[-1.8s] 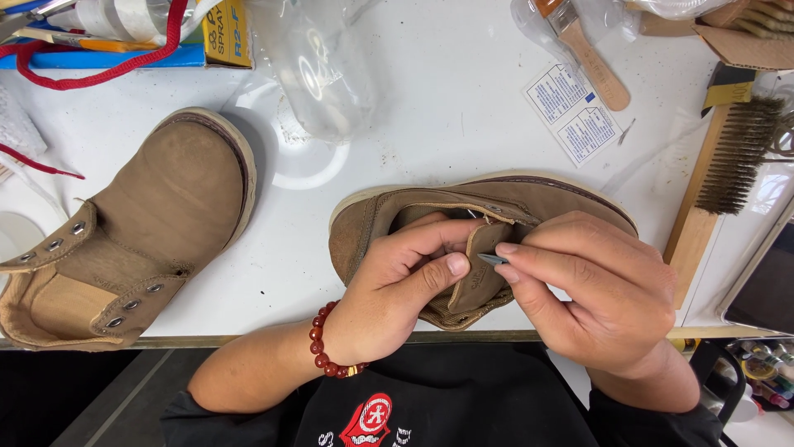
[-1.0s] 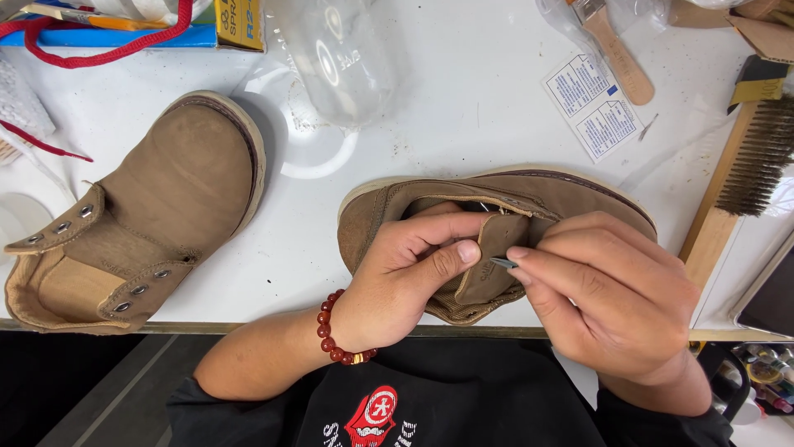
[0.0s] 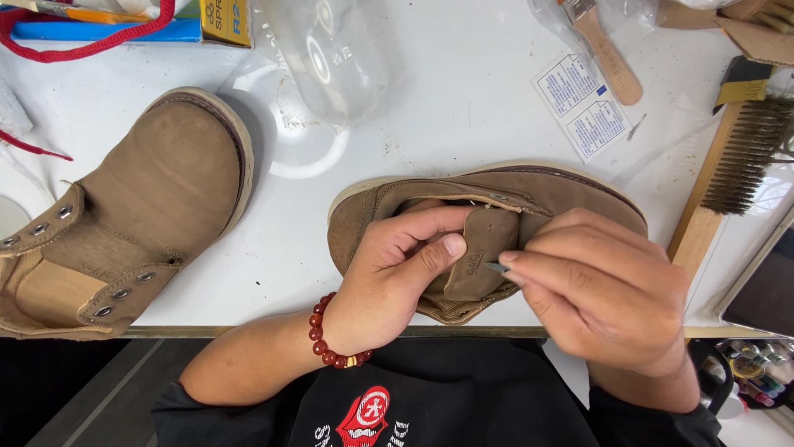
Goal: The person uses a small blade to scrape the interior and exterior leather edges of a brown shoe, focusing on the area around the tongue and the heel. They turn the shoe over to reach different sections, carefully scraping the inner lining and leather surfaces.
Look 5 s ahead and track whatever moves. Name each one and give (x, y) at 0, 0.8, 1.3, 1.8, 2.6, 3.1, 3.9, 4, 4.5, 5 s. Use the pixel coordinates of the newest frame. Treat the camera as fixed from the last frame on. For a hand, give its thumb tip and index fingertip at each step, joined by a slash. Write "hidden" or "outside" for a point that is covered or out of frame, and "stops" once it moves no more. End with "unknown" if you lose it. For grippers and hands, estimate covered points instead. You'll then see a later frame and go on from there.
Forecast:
small gray blade: (498, 267) (510, 262) (487, 279) (494, 276) (491, 275) (479, 294) (466, 315) (471, 306) (473, 306) (469, 300)
left hand: (457, 244)/(482, 220) (467, 241)/(486, 226) (459, 227)/(490, 228) (456, 228)/(490, 228) (458, 228)/(491, 230) (464, 237)/(489, 245) (469, 238)/(496, 231) (468, 238)/(497, 231) (465, 234)/(494, 232) (457, 221)/(488, 220)
right hand: (504, 264)/(508, 249) (524, 257)/(532, 248) (500, 272)/(504, 258) (502, 275)/(506, 261) (499, 269)/(503, 255) (488, 290)/(487, 278) (482, 302)/(477, 289) (482, 301)/(478, 290) (484, 304)/(480, 292) (482, 299)/(479, 284)

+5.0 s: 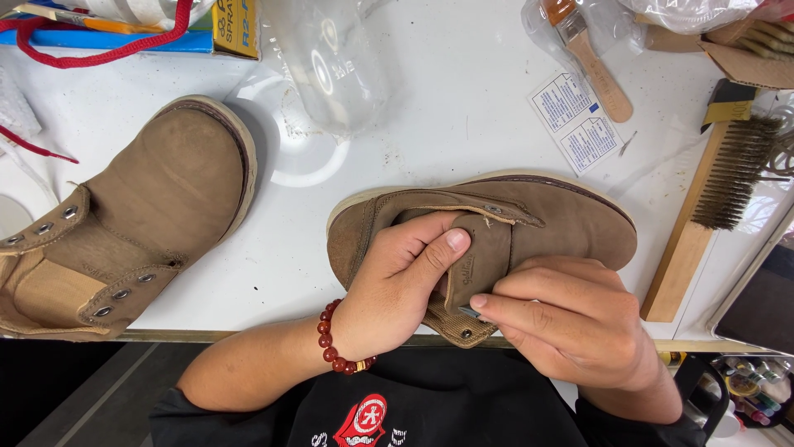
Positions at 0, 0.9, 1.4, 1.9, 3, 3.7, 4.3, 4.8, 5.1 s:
brown leather shoe: (481, 246) (481, 246) (483, 237) (491, 230) (490, 236) stops
small gray blade: (470, 312) (461, 318) (513, 242) (513, 235) (491, 259) stops
left hand: (460, 234)/(490, 233) (459, 234)/(488, 240) (450, 230)/(470, 224) (454, 253)/(432, 262) (457, 244)/(462, 254) (460, 246)/(462, 258) (457, 245)/(450, 264) stops
right hand: (483, 311)/(481, 296) (477, 309)/(474, 298) (520, 243)/(534, 234) (522, 235)/(532, 228) (496, 258)/(508, 250) stops

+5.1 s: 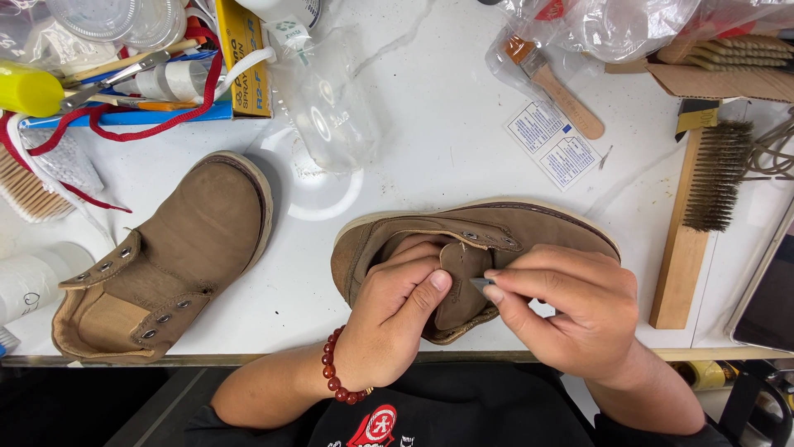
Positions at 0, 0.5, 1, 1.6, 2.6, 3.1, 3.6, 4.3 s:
brown leather shoe: (475, 262) (476, 261) (471, 262) (473, 261) (475, 252) (474, 253) (463, 261) (450, 288)
small gray blade: (481, 283) (474, 280) (563, 254) (554, 277) (491, 256) (470, 269) (461, 259) (444, 309)
left hand: (446, 273)/(449, 290) (447, 275)/(455, 283) (443, 264)/(437, 282) (439, 259)/(449, 260) (439, 246)/(436, 257) (441, 251)/(455, 241) (431, 242)/(440, 236) (416, 260)/(415, 243)
right hand: (486, 282)/(493, 273) (486, 276)/(493, 265) (583, 258)/(583, 244) (567, 280)/(583, 277) (502, 252)/(510, 245) (481, 269)/(484, 262) (480, 263)/(472, 260) (464, 304)/(464, 313)

